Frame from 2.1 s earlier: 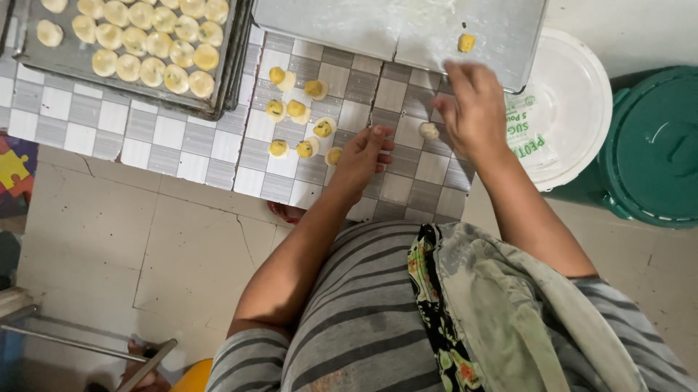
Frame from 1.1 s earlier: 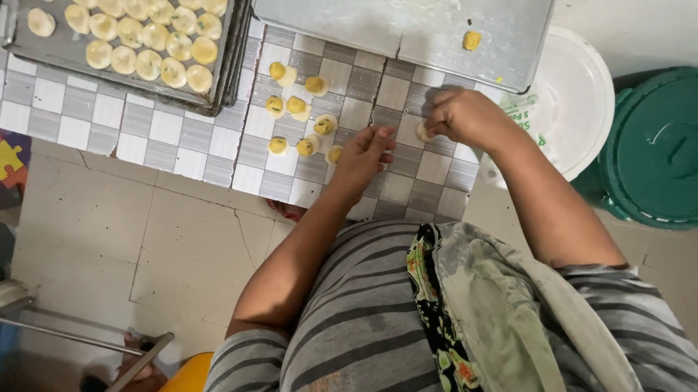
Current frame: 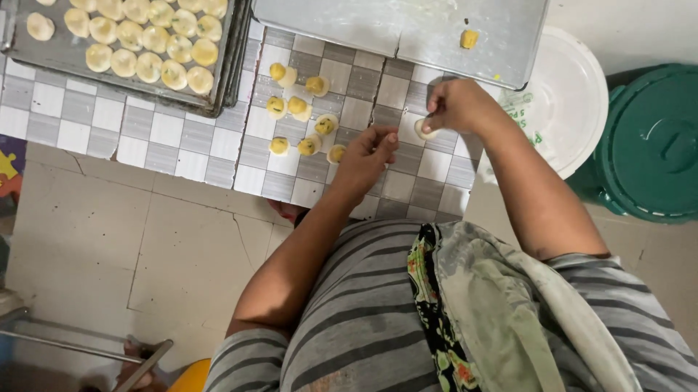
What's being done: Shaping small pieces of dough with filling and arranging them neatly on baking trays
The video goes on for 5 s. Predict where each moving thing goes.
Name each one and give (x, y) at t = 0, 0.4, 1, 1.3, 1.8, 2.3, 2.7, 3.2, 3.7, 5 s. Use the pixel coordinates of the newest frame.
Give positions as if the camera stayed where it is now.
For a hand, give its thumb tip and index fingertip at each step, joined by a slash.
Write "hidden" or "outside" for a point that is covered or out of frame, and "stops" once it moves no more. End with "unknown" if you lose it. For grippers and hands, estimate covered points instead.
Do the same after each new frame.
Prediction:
round filled dough piece: (425, 128) (423, 130) (413, 134) (224, 127) (60, 42) (78, 40) (62, 39) (68, 45) stops
dough piece with yellow filling: (316, 85) (316, 85) (316, 85) (316, 85) (316, 85) (316, 85) (316, 85) (316, 85) (303, 93) (387, 156)
left hand: (393, 136)/(397, 133) (391, 140)/(394, 133) (320, 139)/(332, 127) (214, 106)/(241, 99) (71, 44)/(52, 32) (94, 55)/(70, 33) (99, 80)/(59, 34) (75, 64)/(32, 25) (217, 116)/(196, 68) (404, 162)/(391, 135)
right hand: (426, 131)/(430, 115) (424, 133)/(426, 120) (415, 135)/(426, 133) (233, 122)/(227, 117) (177, 125)/(160, 98) (209, 131)/(197, 103) (219, 133)/(208, 107) (334, 92)/(332, 77) (309, 107)/(310, 92) (408, 158)/(395, 155)

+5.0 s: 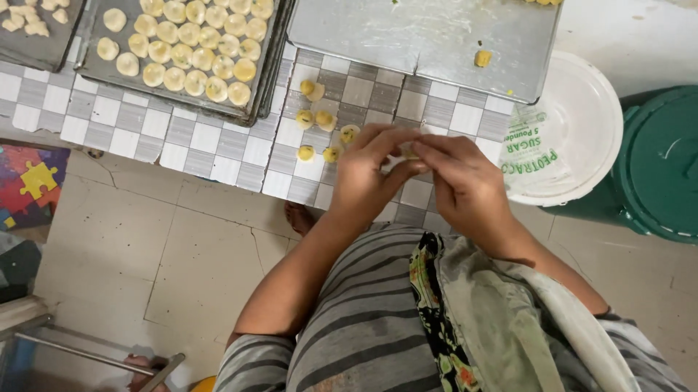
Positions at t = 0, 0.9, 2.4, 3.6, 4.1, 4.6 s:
dough piece with yellow filling: (409, 152) (419, 157) (444, 139) hidden (440, 141) (439, 143)
left hand: (424, 159)/(413, 134) (415, 166)/(415, 141) (404, 138)/(410, 133) (386, 134)/(395, 131) (391, 138)/(395, 134) (381, 154)/(381, 141)
right hand: (429, 155)/(416, 153) (429, 157)/(430, 145) (444, 145)/(450, 140) (416, 101)/(430, 66) (442, 146)/(443, 124) (439, 153)/(435, 140)

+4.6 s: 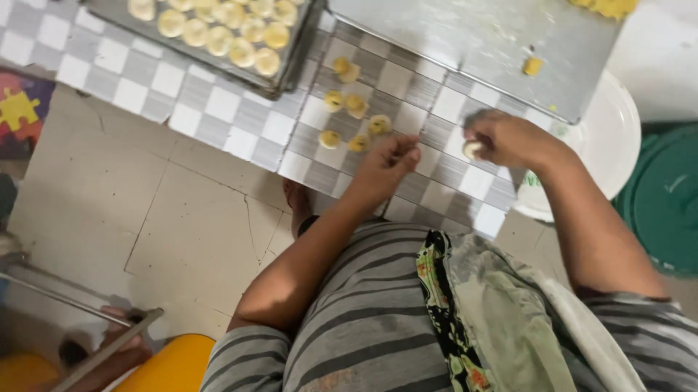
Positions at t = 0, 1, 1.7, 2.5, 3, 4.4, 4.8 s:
dough piece with yellow filling: (472, 149) outside outside stops
dough piece with yellow filling: (345, 68) (345, 68) (345, 68) (345, 68) (348, 69) (495, 159) (489, 159)
left hand: (416, 154)/(416, 139) outside (115, 4)/outside (171, 30)/outside (228, 123)/(195, 87) (492, 172)/(488, 147) (491, 159)/(490, 135)
right hand: (471, 159)/(468, 145) (272, 114)/(263, 91) (285, 135)/(285, 110) (365, 73)/(372, 62) (351, 71)/(352, 57) (495, 155)/(508, 136) (507, 161)/(496, 149)

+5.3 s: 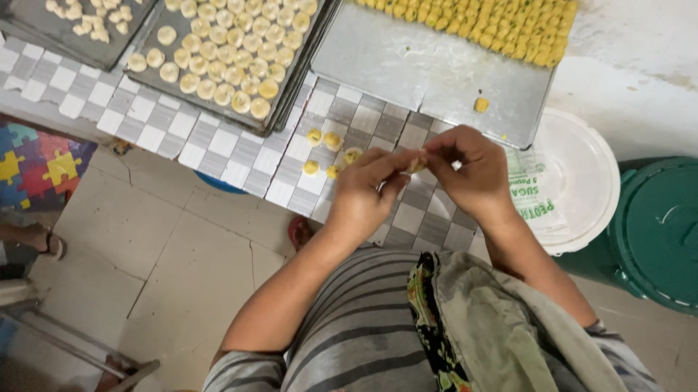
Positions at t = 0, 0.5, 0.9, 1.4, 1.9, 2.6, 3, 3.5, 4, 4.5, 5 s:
dough piece with yellow filling: (417, 163) (414, 160) (406, 149) (407, 151) (405, 153) (423, 165) (435, 168) (433, 170) stops
left hand: (410, 175)/(415, 154) (408, 173)/(408, 149) (396, 172)/(385, 132) (404, 160)/(403, 148) (399, 155)/(401, 152) (406, 160)/(412, 169) (394, 167)/(399, 170) (395, 174)/(397, 171) (391, 174)/(395, 171) (382, 171)/(388, 170) (384, 173)/(388, 169)
right hand: (423, 152)/(426, 146) (422, 160)/(417, 145) (411, 155)/(408, 144) (414, 156)/(412, 144) (410, 157)/(414, 147) (424, 170)/(427, 164) (429, 184)/(436, 155) (434, 191)/(427, 160) (428, 136)/(435, 107) (430, 149)/(449, 99) (432, 171)/(427, 135)

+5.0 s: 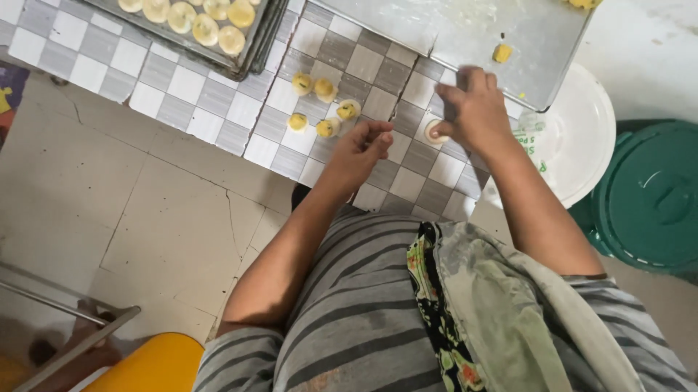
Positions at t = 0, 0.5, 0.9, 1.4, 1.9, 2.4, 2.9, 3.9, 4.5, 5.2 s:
left hand: (389, 135)/(393, 129) (387, 133)/(388, 123) (314, 114)/(329, 109) (269, 89)/(287, 85) (334, 128)/(345, 117) (373, 167)/(377, 154) (364, 169)/(366, 152) (356, 161)/(357, 143) (362, 156)/(362, 139) (363, 159)/(363, 139)
right hand: (439, 131)/(437, 88) (437, 145)/(439, 131) (437, 134)/(436, 133) (488, 155)/(489, 134) (434, 143)/(440, 135) (427, 135)/(441, 129) (438, 151)/(432, 124) (449, 136)/(443, 121) (437, 139)/(445, 120) (439, 147)/(443, 133)

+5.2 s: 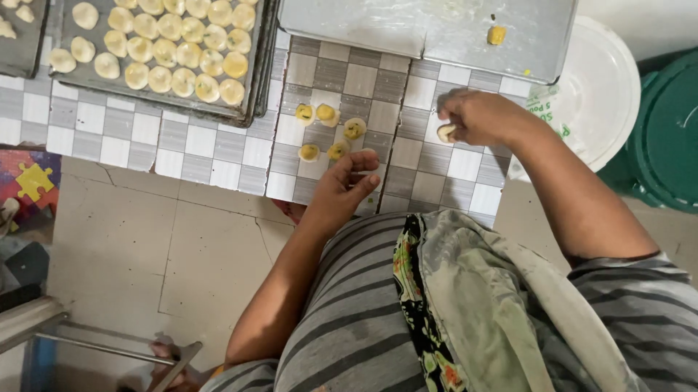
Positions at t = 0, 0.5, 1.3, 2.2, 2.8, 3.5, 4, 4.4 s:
dough piece with yellow filling: (446, 133) (411, 143) outside outside outside outside stops
pale round dough piece: (85, 15) (85, 15) (85, 15) (85, 15) (80, 3) outside outside hidden
left hand: (378, 176)/(374, 156) (369, 167)/(387, 158) outside (75, 7)/(71, 20) outside outside (120, 30)/outside (99, 20)/outside
right hand: (451, 143)/(452, 129) (415, 146)/(403, 146) (209, 172)/(205, 141) (209, 182)/(214, 154) (229, 186)/(243, 157) (231, 156)/(234, 126) (237, 168)/(244, 137) (241, 176)/(253, 146)

